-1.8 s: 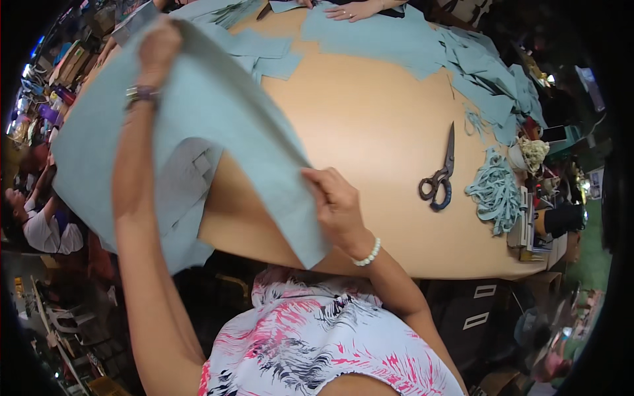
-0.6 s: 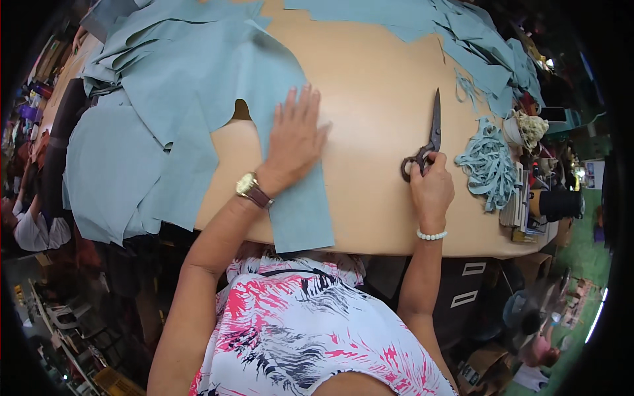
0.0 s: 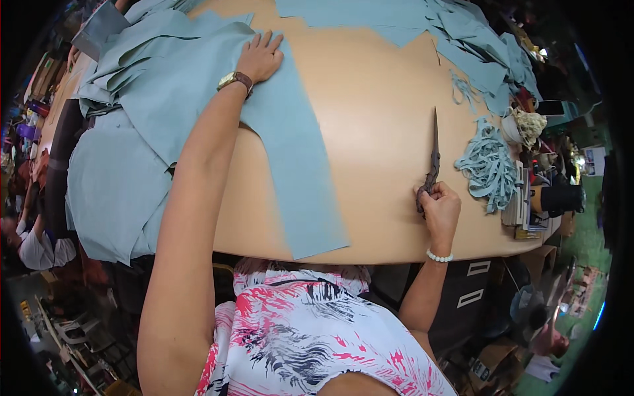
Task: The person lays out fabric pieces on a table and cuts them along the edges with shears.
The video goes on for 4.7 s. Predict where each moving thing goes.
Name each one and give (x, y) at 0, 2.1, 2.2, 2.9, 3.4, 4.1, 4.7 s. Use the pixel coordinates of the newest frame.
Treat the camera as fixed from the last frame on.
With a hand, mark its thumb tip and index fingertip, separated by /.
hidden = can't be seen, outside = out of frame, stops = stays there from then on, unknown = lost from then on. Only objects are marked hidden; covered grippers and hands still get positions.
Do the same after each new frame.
light teal fabric panel: (203, 84) (242, 101) (243, 102) (245, 107) (243, 110) (249, 115) (257, 119)
large dark tailor's shears: (433, 170) (368, 279) (368, 280) (369, 282) (362, 266) stops
left hand: (274, 52)/(278, 35) (342, 254)/(349, 243) (342, 254)/(350, 243) (341, 255)/(354, 244) (341, 258)/(351, 248) (343, 259)/(352, 249) (337, 255)/(354, 239)
right hand: (421, 192)/(428, 200) (365, 324)/(378, 324) (365, 324)/(378, 325) (365, 327)/(377, 329) (358, 308)/(373, 310) (353, 305)/(368, 308) (356, 308)/(374, 315)

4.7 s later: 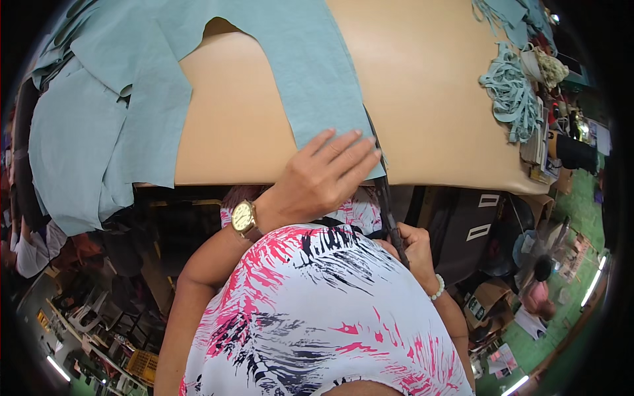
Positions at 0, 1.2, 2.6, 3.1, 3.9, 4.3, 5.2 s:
light teal fabric panel: (233, 9) (228, 14) (224, 22) (223, 25) outside (228, 3) (239, 13)
large dark tailor's shears: (383, 188) (382, 181) (377, 163) (378, 167) (382, 169) (374, 155) (372, 159)
left hand: (349, 176)/(372, 155) (331, 189)/(367, 164) (336, 205)/(365, 182) (337, 211)/(363, 183) (336, 126)/(344, 113) (339, 135)/(345, 124) (339, 144)/(346, 135)
right hand: (373, 243)/(392, 251) (370, 230)/(385, 238) (371, 213)/(369, 209) (369, 213)/(379, 221) (377, 228)/(390, 233) (378, 218)/(372, 212) (370, 220)/(367, 214)

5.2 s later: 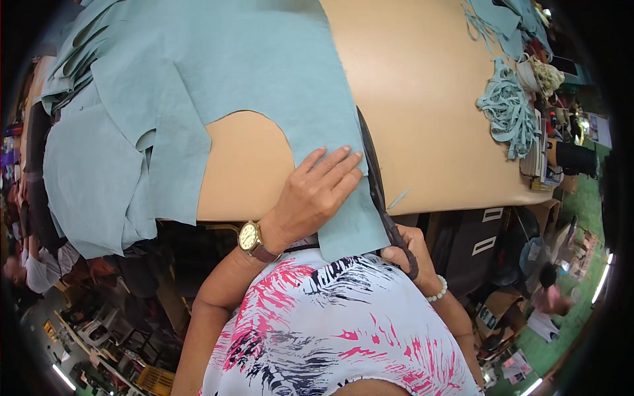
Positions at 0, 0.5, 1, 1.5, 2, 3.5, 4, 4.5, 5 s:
light teal fabric panel: (248, 57) (250, 63) (252, 68) (253, 73) (258, 77) (265, 86) (266, 110) stops
large dark tailor's shears: (376, 193) (373, 182) (371, 189) (369, 175) (370, 175) (391, 188) (388, 191) (385, 195) (387, 188)
right hand: (376, 249)/(373, 243) (369, 233)/(370, 234) (362, 236)/(366, 238) (367, 221)/(358, 217) (365, 217)/(357, 215) (390, 236)/(386, 244) (384, 234)/(382, 244) (374, 235)/(375, 244) (380, 230)/(380, 238)

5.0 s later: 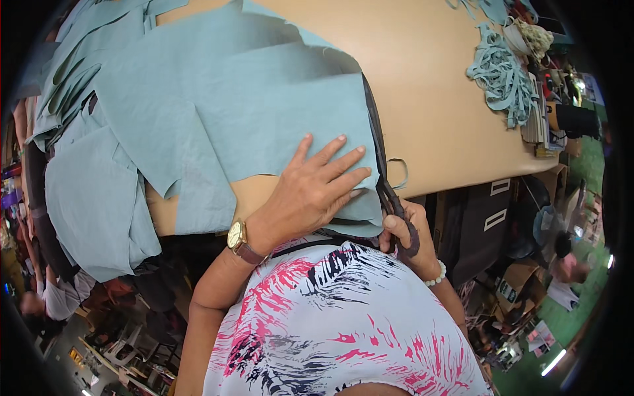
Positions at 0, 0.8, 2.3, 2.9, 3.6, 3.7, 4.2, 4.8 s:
light teal fabric panel: (248, 109) (253, 105) (252, 109) (255, 108) (256, 110) (258, 109) (251, 110) (216, 78)
large dark tailor's shears: (382, 173) (381, 172) (379, 150) (383, 148) (382, 144) (383, 138) (383, 132) (434, 34)
left hand: (348, 193)/(366, 170) (344, 198)/(362, 177) (342, 216)/(358, 197) (338, 222)/(360, 206) (335, 221)/(358, 205) (334, 222)/(357, 207) (327, 212)/(346, 189) (174, 154)/(185, 130)
right hand: (379, 218)/(383, 226) (373, 212)/(376, 221) (380, 184)/(374, 201) (385, 177)/(376, 199) (387, 168)/(381, 195) (385, 162)/(381, 189) (375, 151)/(378, 175) (427, 66)/(444, 70)

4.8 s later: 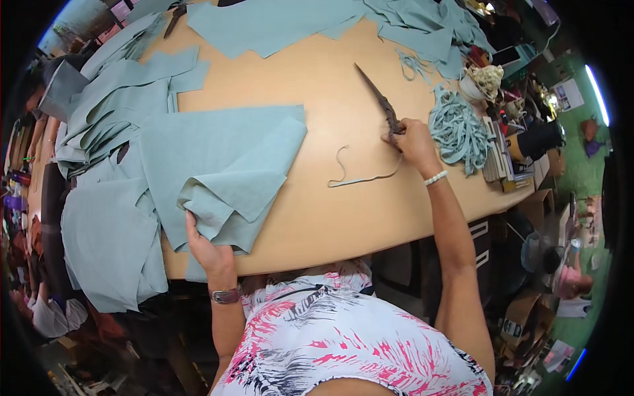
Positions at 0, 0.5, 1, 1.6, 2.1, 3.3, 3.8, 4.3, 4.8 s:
light teal fabric panel: (220, 158) (218, 160) (218, 164) (246, 172) (252, 182) (239, 176) (245, 187) (228, 182) (233, 188)
large dark tailor's shears: (386, 109) (381, 111) (381, 111) (381, 111) (381, 111) (381, 111) (381, 112) (392, 113) (378, 239)
thin teal fabric trimming: (357, 180) (390, 164) (524, 81) hidden hidden hidden hidden hidden hidden
left hand: (186, 214)/(194, 196) (184, 213)/(193, 194) (186, 216)/(192, 198) (260, 194)/(246, 183) (169, 154)/(163, 147) (212, 81)/(201, 60) (266, 128)/(259, 108) (325, 218)/(309, 185) (327, 211)/(330, 198)
right hand: (385, 138)/(400, 138) (411, 146)/(413, 149) (543, 57)/(542, 64) (313, 114)/(321, 101) (299, 125)/(309, 119) (300, 154)/(310, 129) (390, 147)/(396, 132) (394, 132)/(400, 134) (390, 280)/(402, 276)

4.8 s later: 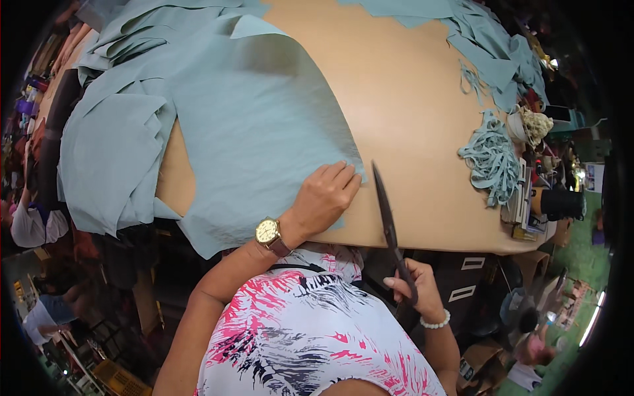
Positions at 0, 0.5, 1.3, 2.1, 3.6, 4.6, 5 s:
light teal fabric panel: (258, 134) (262, 124) (251, 136) (262, 140) (257, 147) (259, 151) (257, 154)
large dark tailor's shears: (390, 236) (381, 246) (369, 237) (342, 222) (367, 253) (368, 257) (363, 246)
left hand: (348, 190)/(355, 177) (352, 200)/(360, 189) (267, 154)/(252, 138) (294, 64)/(285, 39) (344, 226)/(351, 214) stops
right hand: (385, 282)/(397, 281) (371, 295)/(383, 296) (364, 285)/(392, 276) (347, 266)/(366, 276) (360, 298)/(373, 297) (364, 299)/(377, 305) (361, 291)/(373, 293)

